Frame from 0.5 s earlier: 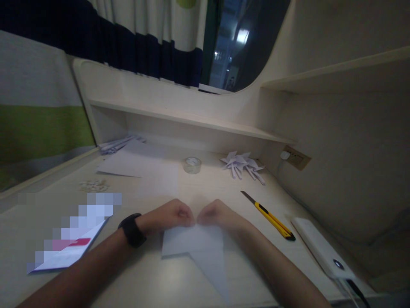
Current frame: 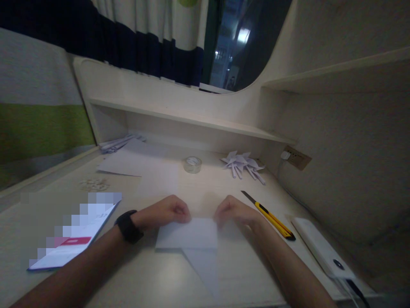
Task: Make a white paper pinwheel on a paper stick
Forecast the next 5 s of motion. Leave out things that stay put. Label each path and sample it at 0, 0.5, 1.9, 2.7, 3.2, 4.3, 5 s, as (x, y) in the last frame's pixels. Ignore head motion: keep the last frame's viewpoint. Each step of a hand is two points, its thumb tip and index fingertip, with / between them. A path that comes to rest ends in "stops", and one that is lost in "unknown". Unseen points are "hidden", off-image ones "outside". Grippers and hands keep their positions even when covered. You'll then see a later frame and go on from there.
folded white paper sheet: (195, 240) (199, 232) (207, 239) (199, 237) (200, 228) (209, 219) (205, 227)
left hand: (191, 220)/(189, 224) (195, 213)/(192, 220) (197, 218)/(193, 226) (190, 213)/(184, 221) (191, 210)/(187, 216) (196, 219)/(197, 191) (191, 222)/(197, 207)
right hand: (219, 221)/(218, 225) (200, 210)/(203, 215) (208, 220)/(206, 220) (221, 220)/(219, 222) (202, 208)/(206, 213) (211, 200)/(213, 204) (209, 199)/(209, 206)

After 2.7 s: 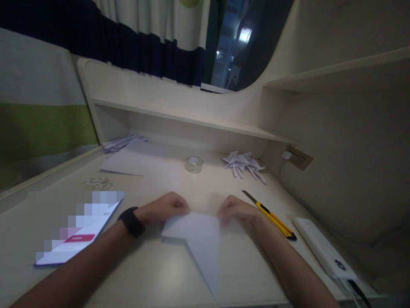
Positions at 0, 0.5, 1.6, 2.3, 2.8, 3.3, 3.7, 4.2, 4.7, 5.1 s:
folded white paper sheet: (200, 235) (201, 227) (210, 218) (206, 226) (200, 230) (204, 225) (207, 226) (194, 217) (196, 213) (198, 215)
yellow utility knife: (271, 216) hidden hidden hidden hidden (266, 209) (260, 208) (237, 194) (237, 199) (227, 207)
left hand: (191, 212)/(185, 220) (192, 209)/(189, 215) (197, 218)/(198, 191) (192, 221)/(198, 207) (182, 214)/(194, 209) (189, 206)/(193, 209) (188, 207)/(194, 207) (182, 198)/(186, 198) (184, 196)/(186, 196) (186, 198)/(188, 199)
right hand: (222, 219)/(220, 221) (203, 207)/(207, 212) (212, 199)/(214, 204) (210, 198)/(210, 205) (211, 201)/(212, 208) (259, 207)/(259, 202) (258, 205)/(255, 207) (233, 189)/(231, 184) (233, 201)/(229, 195) (222, 212)/(214, 205)

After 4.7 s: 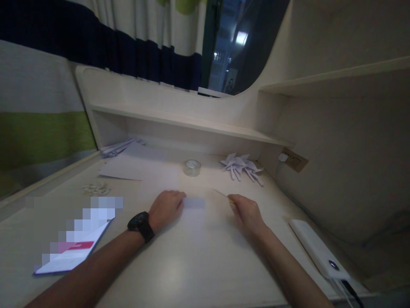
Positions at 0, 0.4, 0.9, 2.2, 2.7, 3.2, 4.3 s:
folded white paper sheet: (194, 217) (197, 219) (198, 224) (195, 243) stops
yellow utility knife: (234, 204) (224, 212) (221, 213) (223, 225) (221, 225) stops
left hand: (182, 201)/(185, 201) (185, 203)/(186, 204) (184, 205)/(191, 205) (200, 224)/(206, 212) (202, 226)/(205, 211) (200, 225)/(204, 210) (197, 228)/(199, 208)
right hand: (230, 205)/(226, 199) (220, 216)/(212, 209) (217, 218)/(210, 206) (220, 227)/(220, 226) (219, 228)/(216, 226) stops

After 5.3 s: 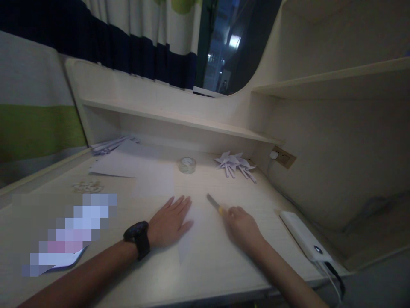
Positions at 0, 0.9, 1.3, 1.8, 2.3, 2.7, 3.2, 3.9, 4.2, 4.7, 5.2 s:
folded white paper sheet: (188, 234) (192, 220) (197, 225) (197, 232) (198, 234) (195, 230) (200, 234) stops
yellow utility knife: (225, 215) (228, 211) (235, 207) (248, 228) (236, 230) (228, 232) (224, 235) (223, 239) stops
right hand: (227, 220)/(222, 213) (232, 217)/(224, 207) (240, 215)/(231, 201) (242, 231)/(234, 221) (234, 238)/(227, 230) (224, 236)/(218, 234) (223, 238)/(219, 237) (224, 243)/(220, 242) (224, 243)/(220, 243) (228, 241)/(220, 243) (228, 241)/(222, 245)

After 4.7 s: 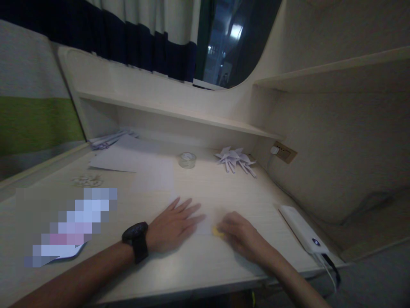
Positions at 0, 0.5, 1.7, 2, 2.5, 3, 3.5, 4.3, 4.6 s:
folded white paper sheet: (201, 228) (201, 228) (201, 228) (200, 226) (199, 228) (192, 230) (193, 230) (180, 225) (180, 225)
white paper strip: hidden hidden hidden hidden hidden hidden hidden (172, 194) (181, 192)
yellow utility knife: (224, 234) (223, 233) (241, 209) (239, 208) (238, 208) (238, 208) (228, 227) (230, 204) (249, 211)
left hand: (196, 228)/(206, 218) (194, 225)/(206, 217) (197, 233)/(204, 215) (198, 233)/(207, 216) (199, 241)/(210, 215) (206, 211)/(205, 213) (213, 203)/(213, 208) (173, 174)/(182, 179) unknown
right hand: (227, 234)/(220, 236) (228, 234)/(222, 238) (241, 211)/(235, 207) (238, 209)/(232, 205) (239, 209)/(232, 205) (239, 212)/(232, 207) (230, 229)/(220, 225) (231, 206)/(228, 203) (209, 197)/(204, 189)

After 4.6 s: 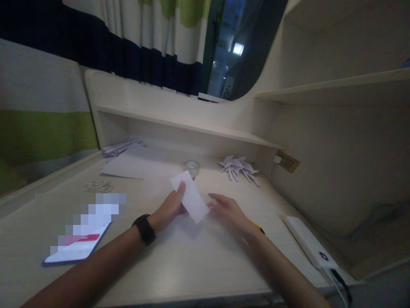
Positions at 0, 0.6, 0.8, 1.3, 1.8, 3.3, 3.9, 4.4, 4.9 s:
white paper strip: (186, 200) (198, 198) (198, 197) (197, 200) (195, 203) (197, 189) (198, 191) stops
right hand: (213, 205)/(208, 197) (214, 199)/(211, 188) (214, 199)/(212, 189) (210, 198)/(209, 196) (209, 201)/(206, 195) (209, 197)/(207, 195) (209, 196)/(208, 196) (208, 198)/(208, 195) (206, 200)/(204, 194)

